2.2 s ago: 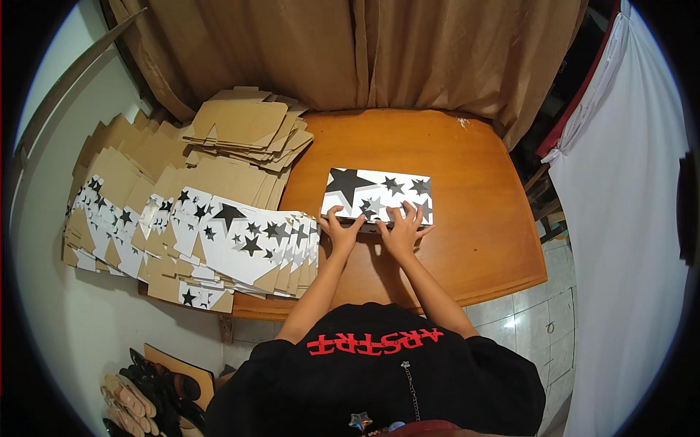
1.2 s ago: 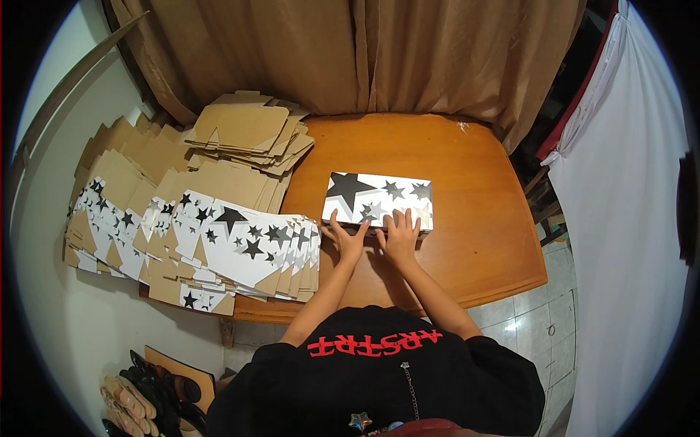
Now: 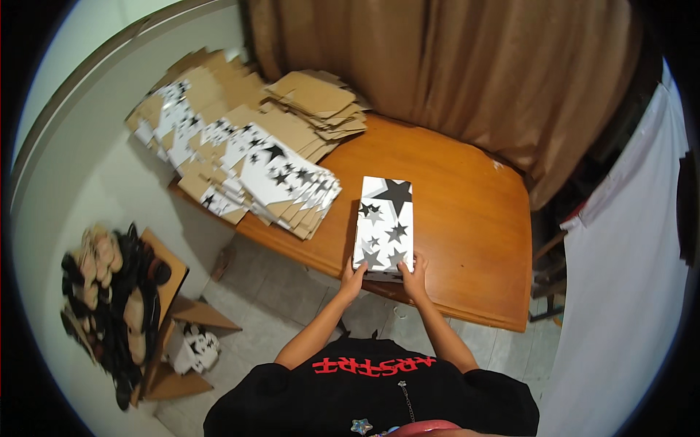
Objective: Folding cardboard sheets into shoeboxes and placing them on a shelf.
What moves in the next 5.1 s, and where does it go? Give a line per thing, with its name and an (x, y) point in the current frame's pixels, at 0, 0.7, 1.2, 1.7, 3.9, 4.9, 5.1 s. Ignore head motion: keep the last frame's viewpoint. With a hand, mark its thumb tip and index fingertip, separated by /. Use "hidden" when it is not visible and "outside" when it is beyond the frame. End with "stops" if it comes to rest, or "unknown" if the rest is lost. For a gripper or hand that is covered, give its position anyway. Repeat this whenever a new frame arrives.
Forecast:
white star-patterned cardboard shoebox: (384, 227) (136, 315) hidden hidden hidden hidden hidden
left hand: (366, 262)/(358, 252) (178, 381)/(164, 364) unknown
right hand: (399, 265)/(412, 251) (196, 383)/(178, 327) unknown

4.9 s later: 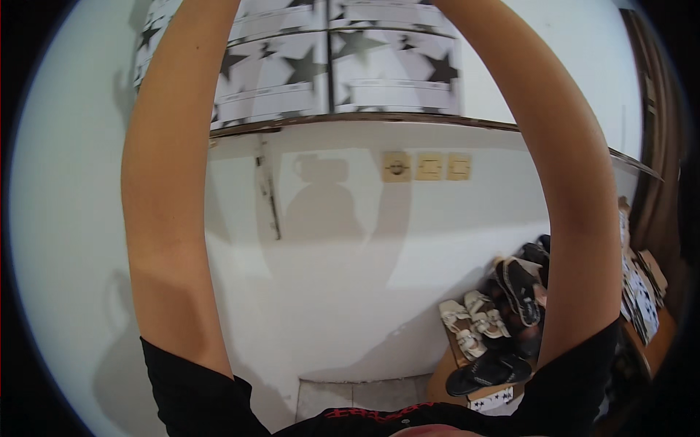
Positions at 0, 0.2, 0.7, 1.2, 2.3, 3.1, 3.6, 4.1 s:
left hand: outside outside (679, 224)/(672, 185) (628, 349)/(621, 343) (637, 324)/(631, 327) (640, 309)/(635, 309) unknown
right hand: outside outside (660, 252)/(661, 229) (628, 369)/(630, 364) (642, 341)/(643, 341) (647, 321)/(647, 321) unknown

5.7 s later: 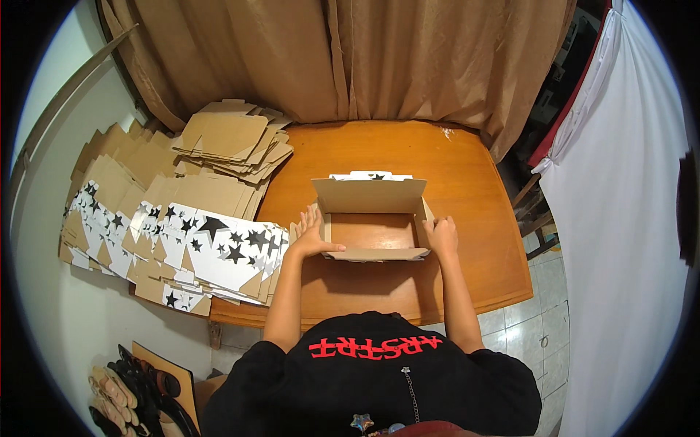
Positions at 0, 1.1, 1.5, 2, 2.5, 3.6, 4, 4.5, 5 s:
white star-patterned cardboard shoebox: (370, 219) (373, 230) (372, 232) (377, 232) (374, 232) stops
left hand: (344, 252)/(315, 210) (343, 261)/(316, 212) (342, 264)/(315, 212) (342, 258)/(324, 223) (347, 257)/(313, 222) (382, 273)/(371, 247) (382, 271)/(370, 232) (343, 241)/(319, 223) (332, 234)/(324, 220)
right hand: (432, 223)/(437, 223) (426, 222)/(416, 229) (425, 223)/(416, 229) (425, 222)/(436, 219) (423, 230)/(419, 211) (435, 232)/(432, 217) (398, 238)/(421, 207) (393, 234)/(423, 211) (392, 230)/(424, 210)

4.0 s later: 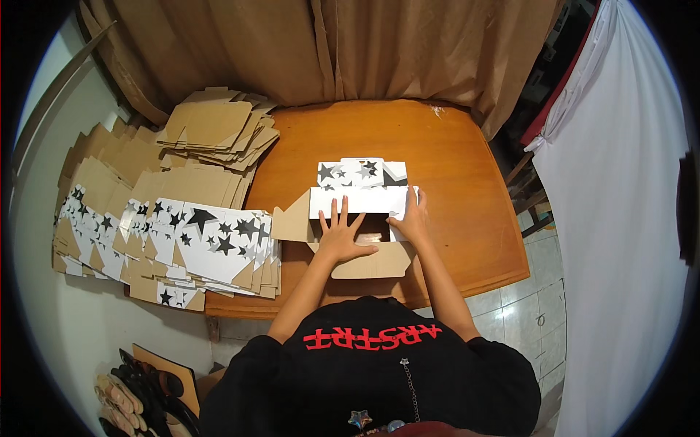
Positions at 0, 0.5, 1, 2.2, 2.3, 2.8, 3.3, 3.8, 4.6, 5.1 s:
white star-patterned cardboard shoebox: (363, 220) (362, 219) (364, 218) (365, 215) (363, 214) (363, 210) (361, 212) (359, 211) (334, 176) (338, 187)
left hand: (376, 253)/(361, 214) (334, 225)/(309, 207) (322, 218)/(313, 204) (337, 271)/(344, 242) (336, 260)/(341, 241) (359, 231)/(354, 218) (359, 234)/(353, 225) (337, 245)/(304, 215) (314, 217)/(289, 198) (364, 223)/(372, 211)
right hand: (391, 219)/(413, 187) (385, 215)/(415, 191) (384, 211)/(416, 189) (389, 202)/(407, 183) (391, 200)/(408, 182) (392, 204)/(408, 186) (391, 212)/(403, 186) (380, 210)/(378, 184) (326, 170)/(349, 130) (400, 192)/(400, 175)

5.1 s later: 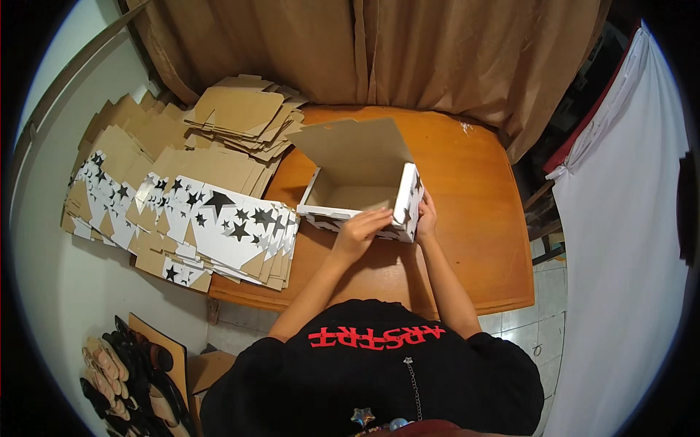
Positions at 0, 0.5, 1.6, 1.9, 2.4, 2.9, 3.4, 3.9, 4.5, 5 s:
white star-patterned cardboard shoebox: (359, 191) (369, 209) (379, 205) (381, 200) stops
left hand: (380, 229)/(389, 218) (381, 241)/(386, 236) (354, 230)/(319, 207) (366, 239)/(351, 228) (376, 241)/(376, 223) (370, 243)/(371, 225) (360, 215)/(352, 202) (362, 219)/(354, 205) (370, 221)/(372, 208) (370, 221)/(373, 210)
right hand: (418, 203)/(420, 187) (440, 199)/(426, 195) (399, 230)/(416, 208) (404, 217)/(418, 203) (406, 216)/(419, 201) (404, 219)/(416, 206) (404, 220)/(416, 207) (407, 223)/(416, 208) (408, 223)/(412, 208) (414, 221)/(414, 218)

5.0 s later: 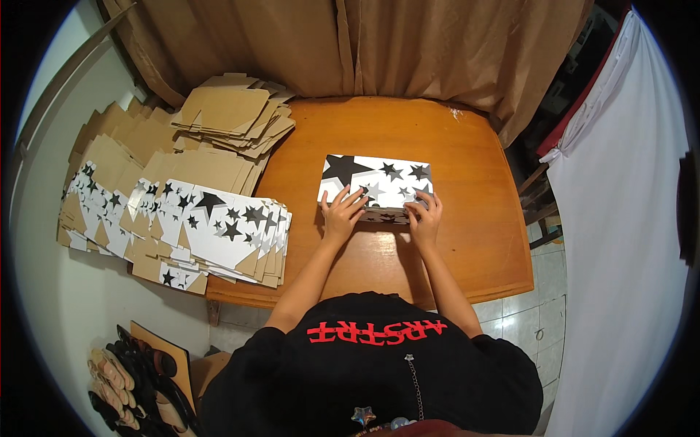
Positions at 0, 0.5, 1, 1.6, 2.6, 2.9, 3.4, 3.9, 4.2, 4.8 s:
white star-patterned cardboard shoebox: (375, 186) (375, 186) (375, 185) (375, 185) (349, 218) (355, 223) (249, 307) hidden hidden hidden
left hand: (364, 212)/(366, 200) (368, 213)/(368, 204) (368, 210)/(367, 205) (369, 211)/(367, 205) (343, 243)/(322, 230) (363, 262)/(344, 256) (274, 365)/(236, 344) unknown
right hand: (408, 210)/(408, 207) (393, 211)/(397, 208) (381, 212)/(387, 206) (379, 211)/(387, 205) (385, 222)/(392, 208) (395, 241)/(397, 233) (311, 363)/(314, 318) unknown

